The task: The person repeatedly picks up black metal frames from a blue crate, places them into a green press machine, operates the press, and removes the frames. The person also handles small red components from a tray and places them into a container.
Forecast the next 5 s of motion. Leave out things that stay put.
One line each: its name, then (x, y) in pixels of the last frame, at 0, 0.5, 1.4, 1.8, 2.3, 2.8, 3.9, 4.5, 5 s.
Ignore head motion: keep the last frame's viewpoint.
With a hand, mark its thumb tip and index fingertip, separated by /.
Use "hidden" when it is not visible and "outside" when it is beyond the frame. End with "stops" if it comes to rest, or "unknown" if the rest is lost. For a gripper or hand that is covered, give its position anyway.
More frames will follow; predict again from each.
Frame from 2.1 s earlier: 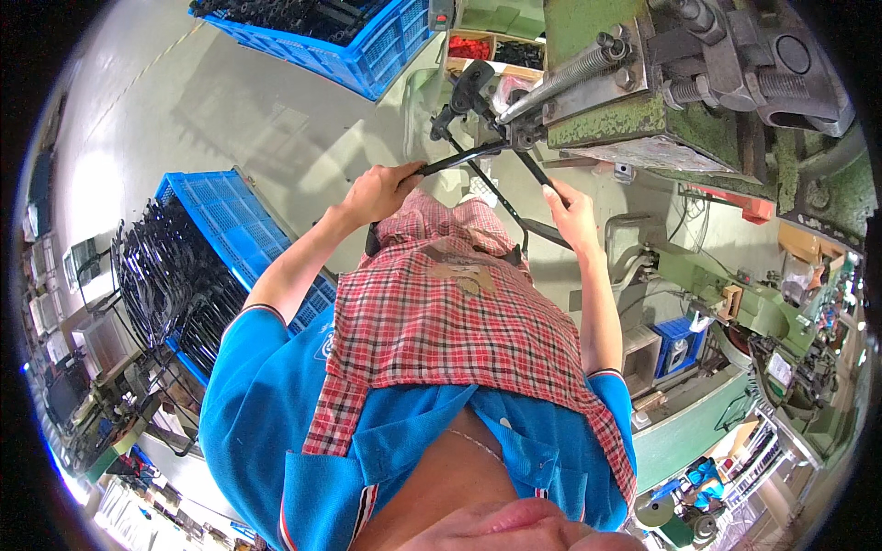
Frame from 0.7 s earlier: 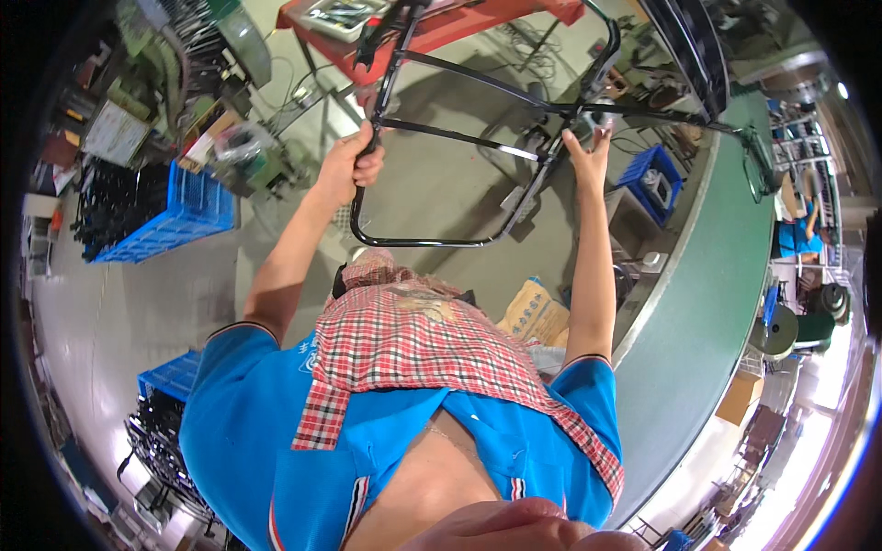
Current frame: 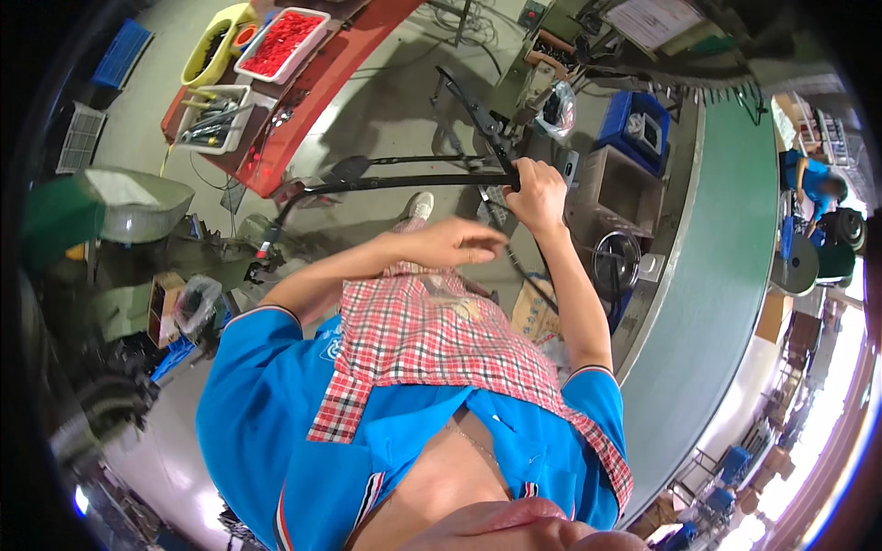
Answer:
black folding tube frame assembly: (441, 179) (509, 88) (515, 87) (529, 93) (535, 77) (548, 76) (552, 85) (552, 78) (553, 74)
left hand: (484, 247)/(500, 229) (518, 80)/(526, 67) (541, 71)/(534, 64) (546, 62)/(543, 63) (559, 75)/(553, 81) (515, 99)/(534, 83) (522, 85)/(544, 83) (510, 72)/(514, 71) (510, 74)/(512, 71)
right hand: (512, 185)/(520, 170) (559, 125)/(565, 109) (562, 132)/(564, 116) (560, 143)/(564, 122) (553, 117)/(560, 106) (552, 111)/(561, 97) (559, 97)/(562, 92) (571, 155)/(577, 157) (575, 155)/(580, 158)

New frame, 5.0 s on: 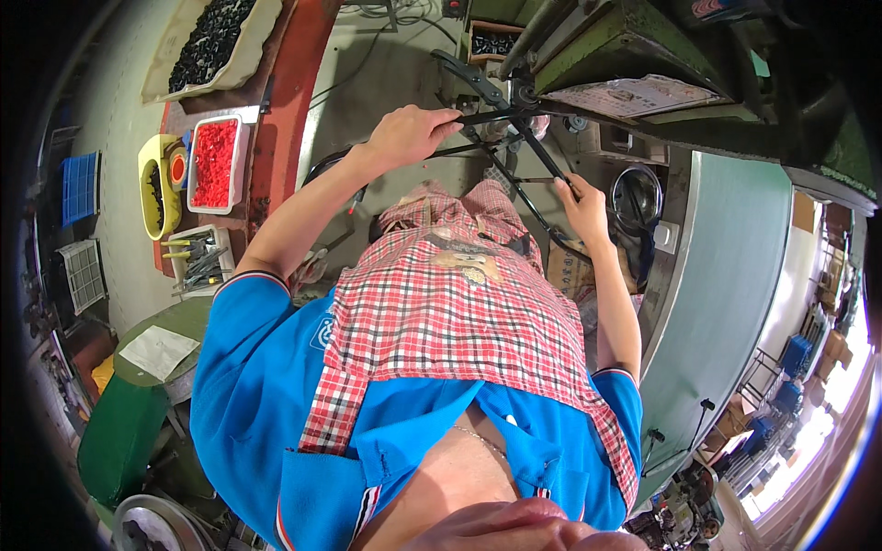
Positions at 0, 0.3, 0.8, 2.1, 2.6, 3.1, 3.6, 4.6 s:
black folding tube frame assembly: (503, 138) (503, 137) (526, 207) (728, 205) stops
left hand: (456, 126)/(457, 114) (456, 126)/(456, 114) (458, 212)/(463, 191) (382, 282)/(377, 271) (417, 216)/(417, 200) (515, 161)/(506, 148) (420, 158)/(417, 157) (336, 193)/(331, 185)
right hand: (558, 182)/(564, 175) (558, 181)/(564, 173) (565, 265)/(573, 250) (521, 111)/(526, 110) (526, 116)/(525, 113) (518, 143)/(517, 149) (508, 142)/(495, 152) (523, 113)/(523, 112)

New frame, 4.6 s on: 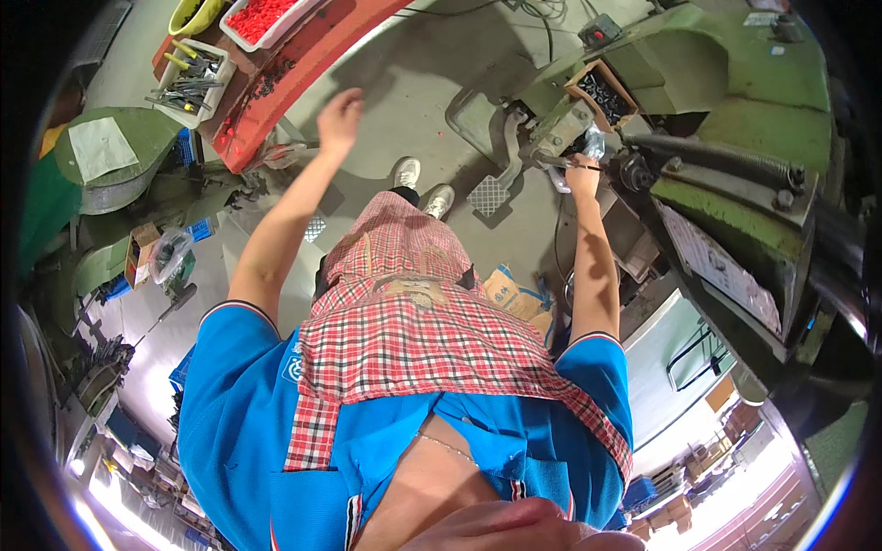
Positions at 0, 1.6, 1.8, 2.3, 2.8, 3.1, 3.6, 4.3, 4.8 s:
left hand: (359, 103)/(360, 92) (296, 171)/(300, 169) (285, 125)/(288, 126) (330, 87)/(329, 80) (382, 180)/(384, 170) (399, 181)/(402, 173) (498, 197)/(504, 182) (482, 212)/(484, 206) (257, 230)/(257, 228)
right hand: (568, 160)/(569, 160) (597, 163)/(595, 164) (615, 175)/(612, 162) (566, 172)/(575, 165) (556, 151)/(564, 151) (569, 160)/(572, 159) (555, 188)/(549, 185) (493, 208)/(491, 197) (309, 101)/(319, 104)

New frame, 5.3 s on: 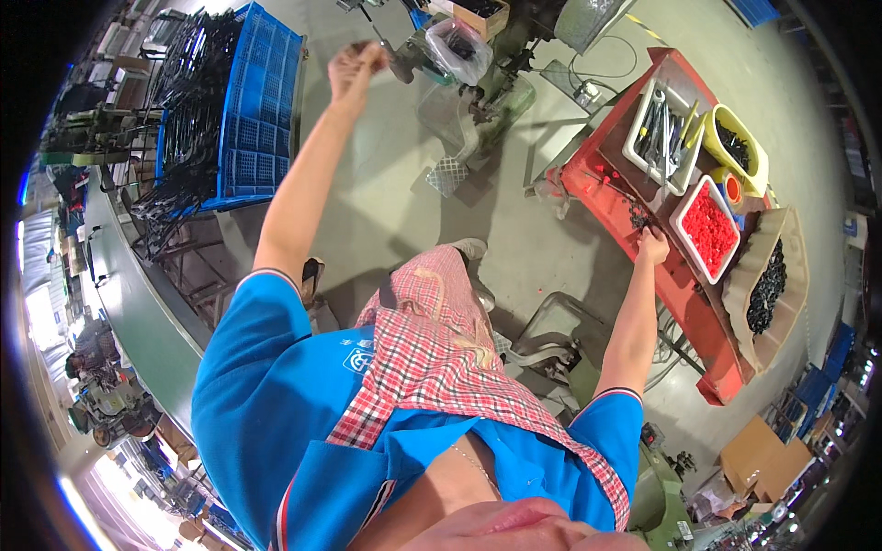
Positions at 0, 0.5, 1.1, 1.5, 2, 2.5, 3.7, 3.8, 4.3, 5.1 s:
black U-shaped handle with plastic ends: hidden hidden (314, 512) (314, 512) (339, 523) (315, 464) (212, 150) (208, 153) (210, 158) (247, 145)
black U-shaped tube frame with brackets: hidden hidden hidden hidden hidden hidden (170, 212) (170, 210) (155, 175) (204, 116)
left hand: (379, 45)/(379, 46) (358, 21)/(363, 17) (386, 18)/(378, 16) (442, 145)/(440, 139) (440, 265)/(442, 253) (316, 245)/(323, 237) (140, 212)/(141, 207) (146, 209)/(148, 202) (142, 176)/(139, 169) (186, 106)/(189, 102)
right hand: (647, 226)/(651, 226) (632, 287)/(633, 283) (500, 392)/(499, 388) (384, 498)/(383, 505) (346, 510)/(338, 504) (333, 476)/(341, 489) (252, 153)/(262, 165) (247, 150)/(256, 163) (252, 156)/(257, 176) (292, 178)/(303, 181)

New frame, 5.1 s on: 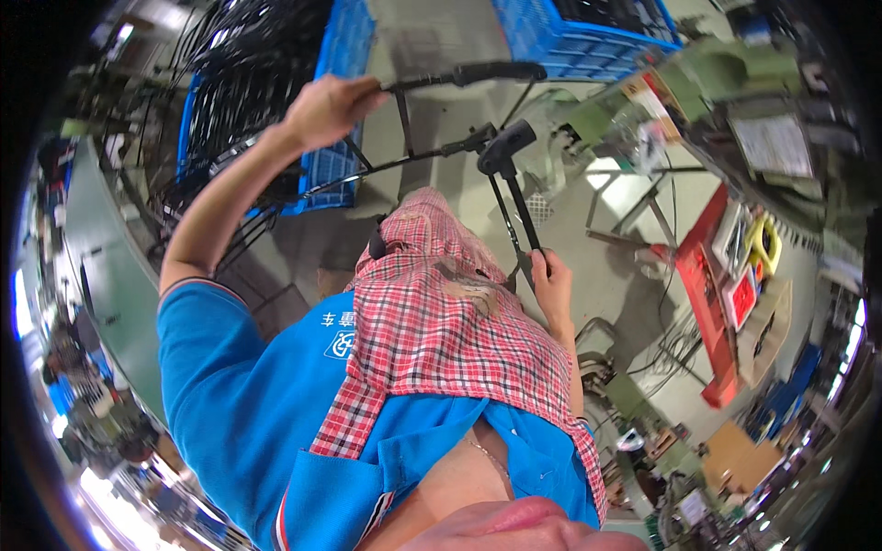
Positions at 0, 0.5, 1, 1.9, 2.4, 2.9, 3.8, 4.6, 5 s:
black U-shaped handle with plastic ends: (517, 214) (599, 153) (664, 131) (647, 135) (639, 128) (642, 136) (647, 156) (657, 161) (653, 154)
black U-shaped tube frame with brackets: (393, 124) (536, 155) (572, 115) (571, 125) (565, 145) (569, 141) (574, 137) (572, 130) (576, 125)
left hand: (379, 100)/(373, 92) (566, 156)/(565, 148) (630, 132)/(634, 124) (623, 137)/(619, 131) (666, 117)/(667, 115) (681, 122)/(680, 118) (624, 145)/(643, 127) (644, 141)/(651, 133) (599, 110)/(597, 98)
right hand: (535, 254)/(533, 254) (593, 193)/(590, 204) (647, 167)/(661, 164) (640, 171)/(645, 169) (635, 180)/(654, 159) (630, 178)/(644, 162) (629, 178)/(637, 178) (645, 189)/(645, 188) (645, 189)/(645, 190)

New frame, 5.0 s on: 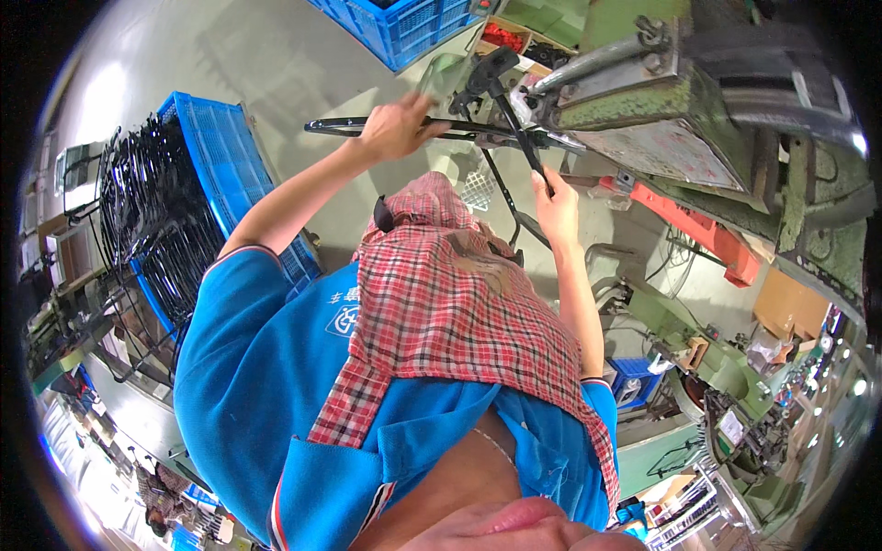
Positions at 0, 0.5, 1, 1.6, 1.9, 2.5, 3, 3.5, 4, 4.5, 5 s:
black U-shaped tube frame with brackets: (441, 131) (430, 161) (445, 152) (439, 151) (447, 152) (450, 151) (440, 152) (435, 155) (437, 158) (447, 151) (445, 148)
left hand: (440, 123)/(435, 107) (475, 54)/(480, 50) (514, 48)/(515, 44) (504, 29)/(506, 27) (498, 41)/(505, 40) (491, 42)/(502, 45) (513, 31)/(513, 26) (521, 129)/(513, 132) (522, 141)/(527, 128) (452, 146)/(453, 115) (415, 169)/(423, 147)

